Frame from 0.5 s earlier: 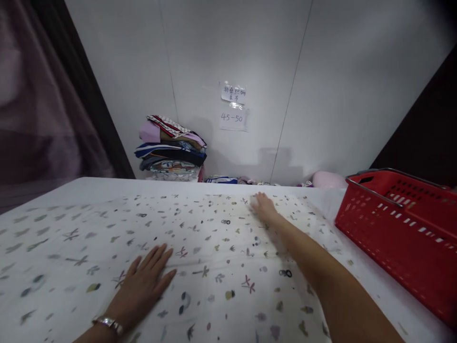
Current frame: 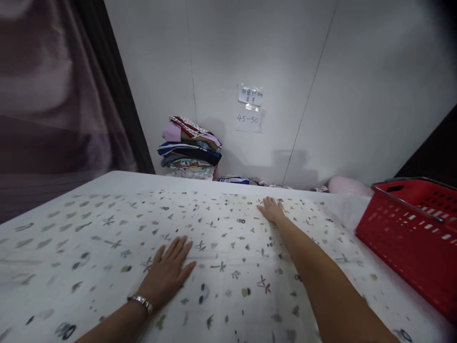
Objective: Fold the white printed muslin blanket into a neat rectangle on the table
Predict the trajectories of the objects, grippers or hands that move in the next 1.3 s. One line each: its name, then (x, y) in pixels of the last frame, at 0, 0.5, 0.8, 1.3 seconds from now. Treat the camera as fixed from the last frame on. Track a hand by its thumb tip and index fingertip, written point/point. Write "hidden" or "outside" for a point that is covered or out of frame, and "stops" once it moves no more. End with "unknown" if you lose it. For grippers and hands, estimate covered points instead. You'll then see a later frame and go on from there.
left hand: (193, 264)/(193, 243) (192, 261)/(192, 244) (204, 223)/(201, 212) (203, 201)/(196, 194)
right hand: (259, 205)/(263, 199) (235, 218)/(239, 208) stops

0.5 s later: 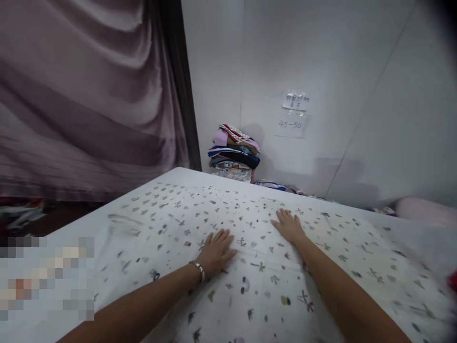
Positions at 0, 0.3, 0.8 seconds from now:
left hand: (235, 250)/(233, 236) (245, 219)/(241, 209) (243, 199)/(237, 192)

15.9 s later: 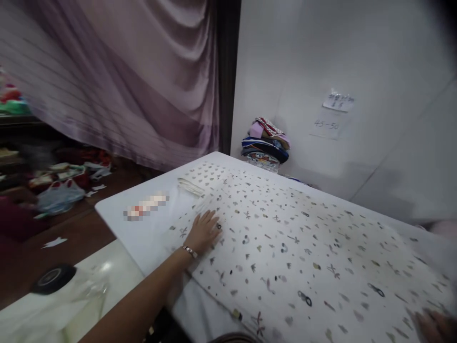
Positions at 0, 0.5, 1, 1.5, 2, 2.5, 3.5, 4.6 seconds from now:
white printed muslin blanket: (300, 248) (300, 248) (287, 245) (289, 240) (284, 238) (283, 233) (282, 229) (284, 212)
left hand: (220, 229)/(219, 218) (180, 228)/(173, 228) (173, 233)/(172, 233) (177, 236)/(177, 235) (173, 239)/(175, 236) (170, 238)/(173, 236) (164, 239)/(167, 238) (167, 240)/(170, 238)

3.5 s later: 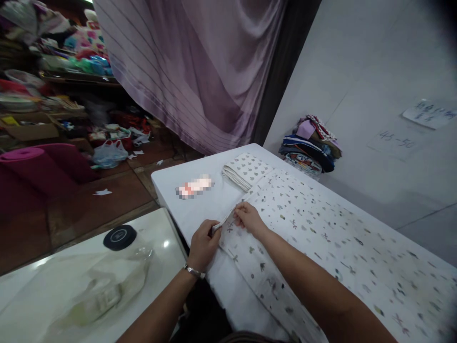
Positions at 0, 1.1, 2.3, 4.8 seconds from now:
white printed muslin blanket: (332, 250) (334, 231) (339, 258) (355, 285)
left hand: (220, 228)/(221, 228) (223, 230)/(223, 228) (235, 227)/(231, 229) unknown
right hand: (236, 210)/(234, 209) (251, 195)/(248, 192) (227, 246)/(227, 233) (240, 229)/(243, 232)

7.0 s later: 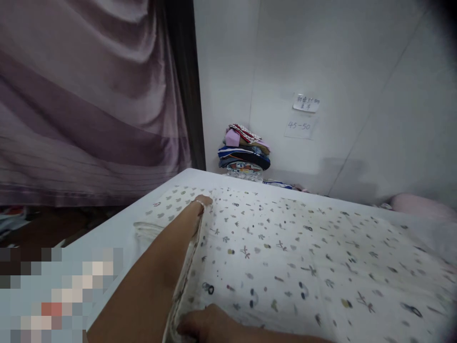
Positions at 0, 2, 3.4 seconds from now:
white printed muslin blanket: (293, 262) (414, 336) outside
left hand: (214, 199)/(210, 199) (407, 289)/(396, 286) outside

